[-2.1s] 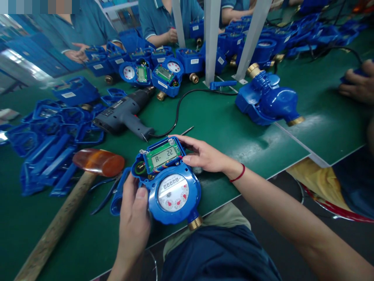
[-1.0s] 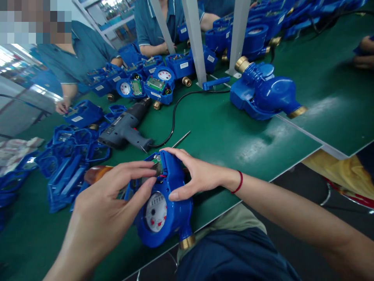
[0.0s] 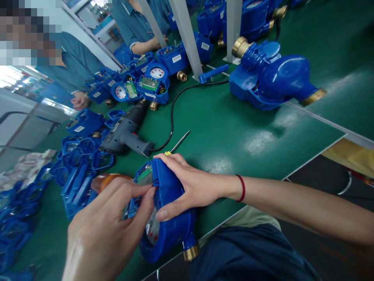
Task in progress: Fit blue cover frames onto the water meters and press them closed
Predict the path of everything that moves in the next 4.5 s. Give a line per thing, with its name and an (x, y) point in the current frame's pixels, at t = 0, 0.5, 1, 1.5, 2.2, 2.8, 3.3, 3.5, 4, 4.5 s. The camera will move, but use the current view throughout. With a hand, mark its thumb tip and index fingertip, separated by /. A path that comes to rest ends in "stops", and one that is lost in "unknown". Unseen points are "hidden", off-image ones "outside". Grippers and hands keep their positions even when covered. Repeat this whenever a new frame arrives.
left hand: (152, 195)/(147, 194) (151, 194)/(146, 190) (147, 197)/(148, 190) (148, 195)/(147, 193) (149, 197)/(147, 194) (168, 187)/(166, 159) (162, 189)/(173, 179) (163, 187)/(175, 181) (161, 189)/(177, 185) (166, 196)/(169, 168)
right hand: (159, 231)/(153, 156) (157, 229)/(153, 155) (158, 227)/(153, 155) (156, 227)/(154, 155) (157, 228)/(152, 156) (164, 216)/(160, 161) (172, 212)/(162, 162) (172, 213)/(162, 162) (174, 213)/(164, 162) (174, 215)/(163, 162)

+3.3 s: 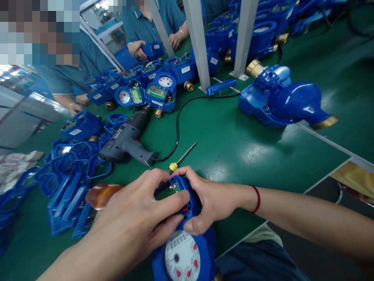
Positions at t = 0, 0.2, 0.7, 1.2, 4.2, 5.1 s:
blue water meter with LCD: (182, 233) (182, 232) (183, 231) (182, 232) (176, 226) (176, 235)
blue cover frame with window: hidden hidden hidden hidden (144, 220) (98, 236)
left hand: (175, 210)/(187, 198) (177, 208)/(188, 200) (175, 211)/(191, 205) (179, 218)/(183, 187) (150, 232)/(122, 227) (100, 255)/(84, 235)
right hand: (187, 238)/(171, 177) (188, 239)/(172, 177) (190, 239)/(174, 177) (189, 242)/(173, 178) (180, 210)/(167, 183) (191, 210)/(167, 182)

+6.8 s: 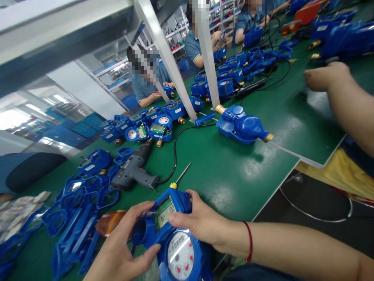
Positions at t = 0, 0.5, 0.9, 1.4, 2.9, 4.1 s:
blue water meter with LCD: (176, 238) (157, 251) (167, 275) (165, 266) (167, 261) (168, 270)
blue cover frame with window: (160, 217) (126, 274) hidden hidden hidden hidden
left hand: (156, 236)/(152, 204) outside/(138, 222) outside/(144, 247) outside/(148, 244) (123, 253)/(153, 238) (126, 271)/(157, 244)
right hand: (167, 218)/(182, 195) outside/(174, 196) outside/(148, 235) outside/(150, 239) outside/(158, 252) outside/(167, 258)

